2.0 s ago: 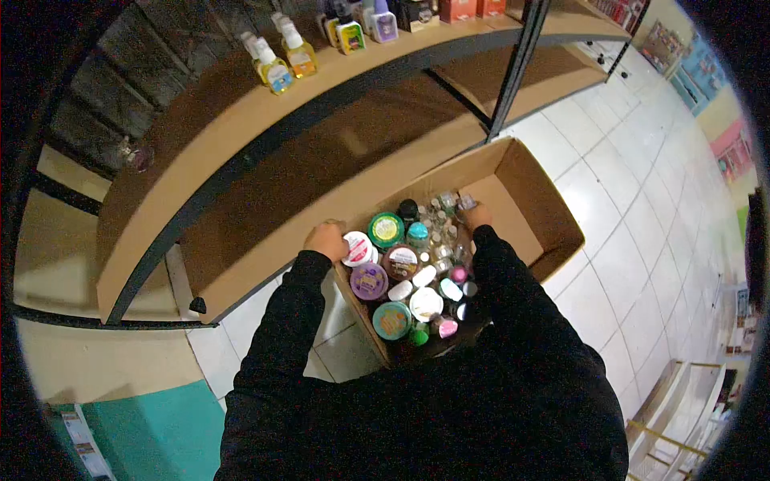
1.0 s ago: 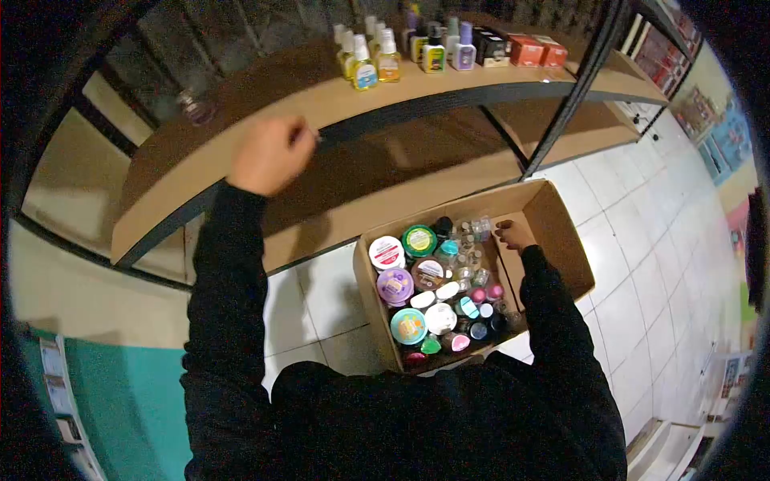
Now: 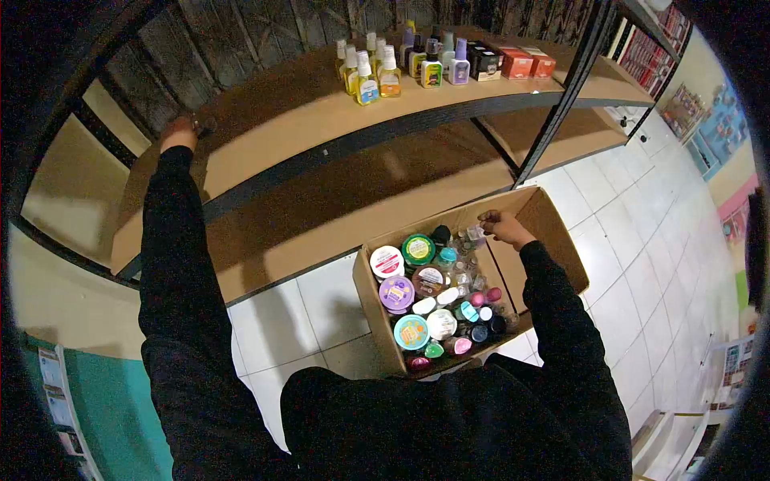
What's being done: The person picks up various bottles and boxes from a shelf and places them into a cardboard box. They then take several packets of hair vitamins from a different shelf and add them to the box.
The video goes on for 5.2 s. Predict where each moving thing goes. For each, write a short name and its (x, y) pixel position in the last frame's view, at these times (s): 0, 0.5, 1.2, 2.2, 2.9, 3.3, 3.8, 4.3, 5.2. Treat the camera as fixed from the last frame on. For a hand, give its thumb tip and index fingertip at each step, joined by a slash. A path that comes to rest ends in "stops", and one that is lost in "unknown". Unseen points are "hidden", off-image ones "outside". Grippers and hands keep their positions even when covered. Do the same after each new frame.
purple glass perfume bottle: (201, 124) (293, 106) (484, 221) (480, 246) stops
lavender spray bottle: (460, 66) (460, 66) (460, 66) (460, 66) (460, 66) (460, 63) (502, 121) (503, 240) (504, 236)
left hand: (185, 129)/(180, 119) (283, 105)/(281, 82) (445, 230)/(448, 201) (404, 252)/(385, 243) (404, 254)/(382, 250) (402, 250)/(380, 246) (396, 252)/(379, 245) (397, 255)/(381, 249) (393, 252)/(379, 240)
right hand: (481, 224)/(479, 220) (464, 214)/(460, 197) (485, 235)/(491, 215) (471, 255)/(478, 263) (480, 87)/(492, 82) (448, 72)/(472, 62) (489, 125)/(498, 122) (494, 245)/(502, 239) (501, 237)/(500, 239)

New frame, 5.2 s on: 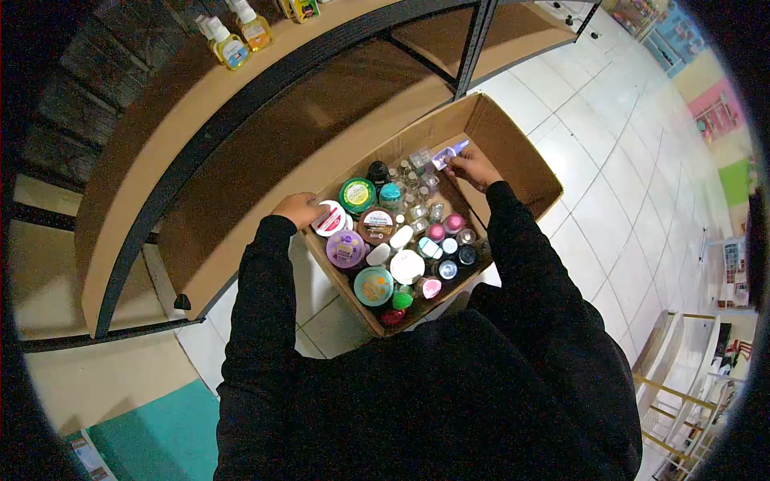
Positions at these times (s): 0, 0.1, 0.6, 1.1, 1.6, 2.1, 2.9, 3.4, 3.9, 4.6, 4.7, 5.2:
lavender spray bottle: (449, 155) (449, 155) (452, 155) (456, 163) (463, 172) (463, 166) (438, 173) (430, 176) stops
pale blue spray bottle: outside outside outside outside outside outside outside outside outside outside outside (455, 160)
left hand: (326, 208)/(311, 199) (326, 208)/(311, 200) (325, 210)/(312, 200) (325, 209)/(311, 199) (323, 211)/(310, 196) (321, 213)/(311, 199) (321, 210)/(311, 192) (348, 198)/(341, 168) (371, 192)/(357, 163) (367, 190)/(358, 159) stops
right hand: (447, 158)/(446, 160) (447, 158)/(446, 160) (448, 163)/(449, 150) (455, 167)/(451, 158) (462, 170)/(455, 164) (462, 168)/(458, 160) (436, 174)/(440, 174) (462, 135)/(461, 131) outside outside outside (454, 150)/(462, 141)

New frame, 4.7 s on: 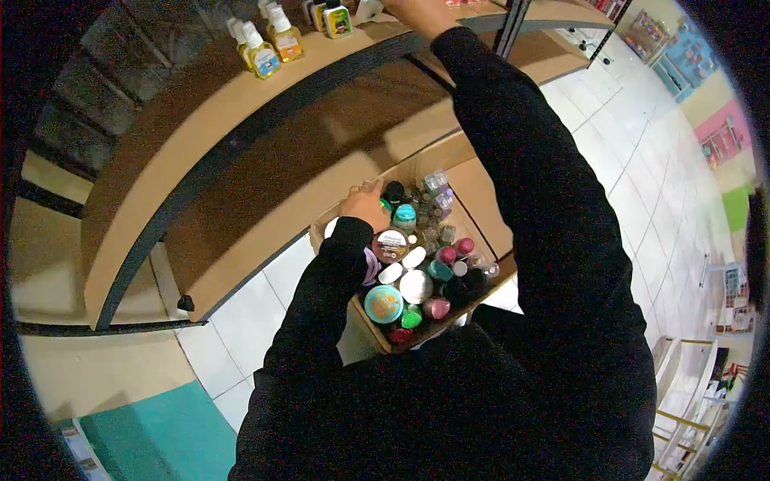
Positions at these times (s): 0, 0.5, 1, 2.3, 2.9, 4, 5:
pale blue spray bottle: (368, 7) (470, 184) (457, 192) (451, 195) stops
black-capped bottle with green-yellow label: (337, 18) hidden hidden (339, 21) (459, 92) (457, 203) hidden
right hand: outside (469, 175)/(477, 167) (454, 186)/(464, 183) (339, 6)/outside (463, 70)/(478, 59) (456, 203)/(463, 195) (333, 4)/outside

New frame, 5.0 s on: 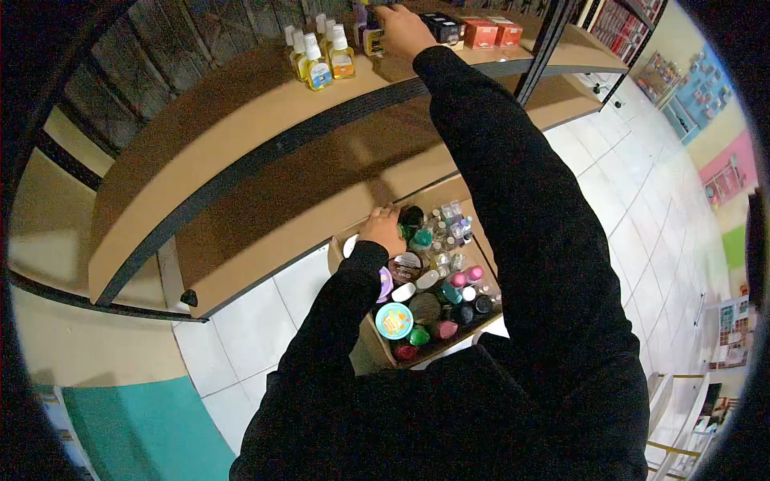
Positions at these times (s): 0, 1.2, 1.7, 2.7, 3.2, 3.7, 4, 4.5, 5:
black-capped yellow bottle: (374, 38) (478, 238) (472, 237) hidden hidden hidden hidden hidden hidden
yellow pump bottle with orange label: (342, 59) (342, 59) (342, 59) (353, 57) (478, 158) (467, 244) (466, 247) hidden hidden
right hand: (386, 32)/(380, 5) (479, 230)/(487, 225) (472, 228)/(481, 225) (358, 44)/(366, 17) (481, 146)/(487, 134) (472, 246)/(470, 238) (465, 245)/(464, 244) (437, 134)/(443, 128) (322, 54)/(315, 29)

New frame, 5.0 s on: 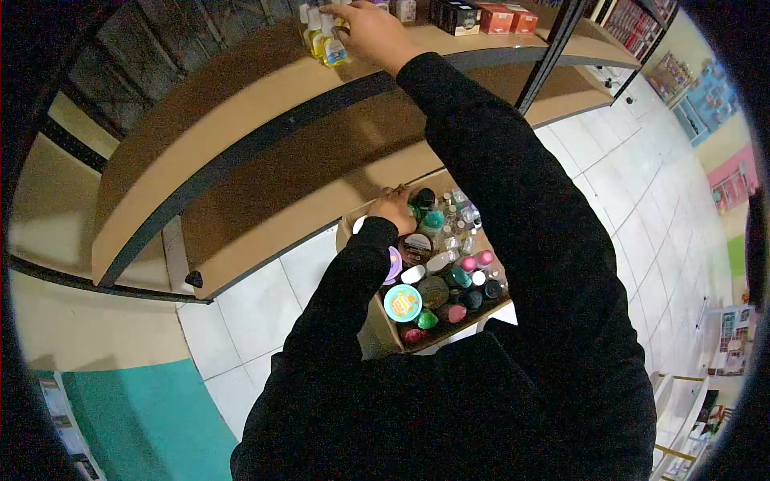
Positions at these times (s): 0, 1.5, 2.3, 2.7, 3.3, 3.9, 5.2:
yellow pump bottle with blue label: (333, 48) (482, 235) hidden hidden hidden hidden hidden
yellow pump bottle with pink label: (351, 30) (351, 30) (351, 30) (350, 31) (445, 71) (491, 233) hidden
right hand: (338, 30)/(332, 6) (479, 233)/(489, 230) (393, 23)/outside (373, 33)/outside (465, 47)/(473, 31) (494, 227)/(500, 220) (323, 22)/(314, 10)

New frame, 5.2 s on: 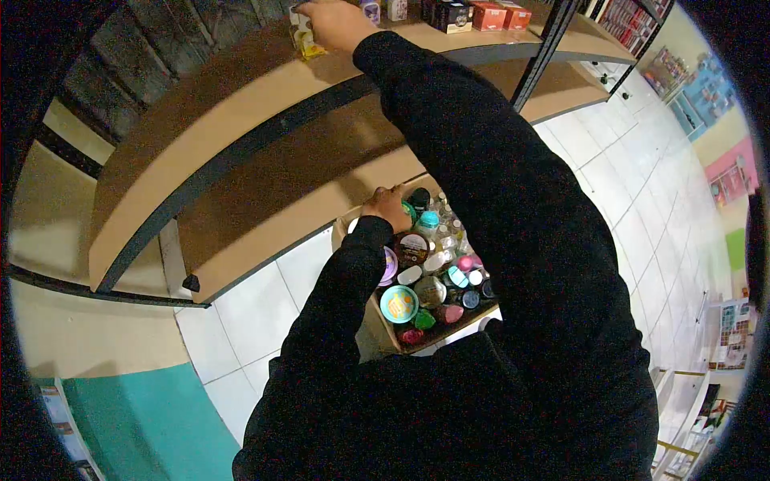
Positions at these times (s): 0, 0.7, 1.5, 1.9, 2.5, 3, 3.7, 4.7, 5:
yellow pump bottle with yellow label: (308, 40) (459, 116) (477, 235) hidden hidden hidden hidden hidden hidden
pale pump bottle with white cap: (301, 23) (301, 23) (301, 23) (300, 29) (299, 36) (504, 152) (486, 235) hidden hidden
left hand: (401, 216)/(398, 186) (412, 218)/(416, 186) (459, 245)/(470, 229) (358, 9)/outside (288, 18)/(295, 5) (499, 139)/(523, 127) (442, 41)/(442, 23) (320, 18)/(309, 13) (332, 4)/outside
right hand: (313, 22)/(304, 11) (469, 92)/(474, 74) (479, 240)/(482, 233) (485, 224)/(487, 218) (500, 217)/(501, 212) (510, 186)/(517, 154) (494, 240)/(492, 231) (500, 229)/(501, 223) (505, 220)/(505, 215)

